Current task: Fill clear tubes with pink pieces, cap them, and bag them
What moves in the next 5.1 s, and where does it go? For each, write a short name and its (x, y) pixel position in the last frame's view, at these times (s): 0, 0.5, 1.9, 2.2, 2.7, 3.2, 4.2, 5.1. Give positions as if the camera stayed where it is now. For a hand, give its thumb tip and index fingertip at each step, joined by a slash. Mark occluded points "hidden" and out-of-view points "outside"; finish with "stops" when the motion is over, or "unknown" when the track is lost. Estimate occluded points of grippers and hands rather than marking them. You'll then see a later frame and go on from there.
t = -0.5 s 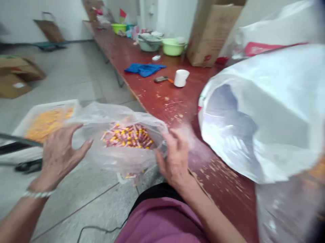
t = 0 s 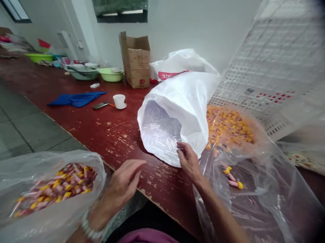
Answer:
bunch of clear tubes: hidden hidden (179, 141) (175, 157) (169, 163) (162, 166) (158, 165) (160, 163)
left hand: (138, 170)/(148, 160) (170, 144)/(180, 144) (182, 147)/(185, 138) (180, 167)/(180, 152) (170, 166)/(171, 151) (167, 169)/(165, 161) (165, 177)/(165, 167) (167, 170)/(166, 154)
right hand: (179, 150)/(177, 145) (255, 193)/(251, 188) (204, 167)/(200, 162) (175, 161)/(176, 157) (177, 167)/(179, 165) (179, 163)/(173, 157) (166, 169)/(168, 153) (171, 163)/(167, 153)

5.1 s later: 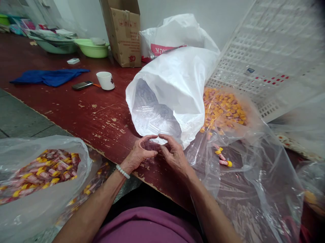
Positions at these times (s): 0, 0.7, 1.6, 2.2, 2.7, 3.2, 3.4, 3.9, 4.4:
bunch of clear tubes: (151, 146) (149, 148) (166, 164) (182, 180) (184, 182) (181, 173) (182, 173) (186, 174) (187, 172)
pink piece with yellow cap: (225, 163) (225, 163) (226, 161) (206, 164) (196, 166) (187, 159) (186, 158) (190, 162) (191, 161)
pink piece with yellow cap: (220, 155) (220, 155) (220, 155) (220, 155) (220, 155) (217, 152) (227, 153) (211, 172) (198, 174)
left hand: (159, 153)/(158, 137) (159, 153)/(156, 146) (175, 171)/(175, 162) (186, 187)/(193, 182) (188, 192)/(195, 186) (187, 183)/(191, 175) (186, 183)/(191, 175) (194, 187)/(195, 177) (195, 188)/(196, 176)
right hand: (163, 146)/(159, 136) (166, 143)/(164, 137) (233, 162)/(229, 159) (217, 170)/(212, 159) (217, 181)/(207, 166) (218, 154)/(217, 147) (223, 153)/(223, 148) (212, 177)/(218, 171) (191, 186)/(198, 166)

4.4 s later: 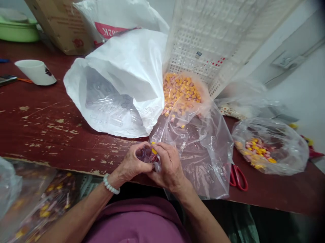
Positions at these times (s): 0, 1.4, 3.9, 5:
bunch of clear tubes: (146, 155) (149, 153) (137, 149) (140, 155)
pink piece with yellow cap: (153, 144) (153, 145) (145, 139) (147, 143)
pink piece with yellow cap: (155, 153) (157, 152) (140, 148) (149, 154)
pink piece with yellow cap: hidden (153, 153) (133, 150) (144, 158)
left hand: (154, 166)/(154, 155) (157, 164)/(155, 153) (147, 155)/(142, 149) (147, 163)/(146, 154)
right hand: (150, 165)/(151, 146) (154, 165)/(162, 138) (182, 117)/(184, 114) (184, 147)/(185, 146)

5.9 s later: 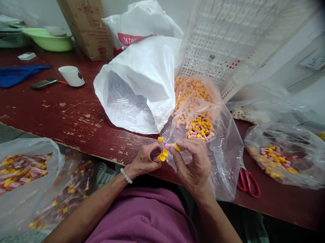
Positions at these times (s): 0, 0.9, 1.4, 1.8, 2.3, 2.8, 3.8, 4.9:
bunch of clear tubes: (158, 155) (154, 156) (157, 153) (161, 152) (163, 155) (160, 151) (148, 160) hidden
pink piece with yellow cap: (160, 141) (159, 141) (159, 142) (162, 143) (162, 144) (161, 148) (161, 157) hidden
pink piece with yellow cap: (172, 146) (155, 151) (157, 147) (161, 147) hidden hidden hidden hidden
pink piece with yellow cap: hidden hidden hidden (196, 145) (164, 149) (163, 146) hidden hidden
left hand: (158, 160)/(162, 154) (160, 164)/(162, 153) (161, 160)/(162, 152) (164, 160)/(165, 152) (168, 163)/(166, 156) (167, 159)/(168, 153) (152, 173)/(157, 166) unknown
right hand: (173, 149)/(176, 146) (153, 169)/(156, 148) (186, 142)/(184, 139) (197, 143)/(197, 142) (165, 164)/(169, 149) (153, 166)/(155, 153) (153, 173)/(163, 142) unknown

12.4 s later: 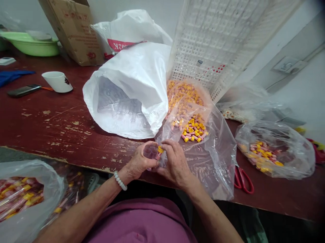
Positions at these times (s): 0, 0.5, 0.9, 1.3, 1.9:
bunch of clear tubes: (151, 153) (144, 146) (153, 150) (154, 151) (158, 151)
pink piece with yellow cap: (159, 152) (153, 146) (160, 149) (164, 150) hidden
pink piece with yellow cap: hidden (185, 137) (177, 144) (161, 147) (165, 145)
left hand: (159, 162)/(159, 147) (154, 155)/(152, 142) (157, 158)/(159, 145) (161, 159)/(161, 146) (161, 158)/(165, 146)
right hand: (153, 167)/(158, 148) (184, 137)/(185, 136) (182, 144)/(179, 138) (167, 157)/(165, 144) (167, 150)/(164, 145)

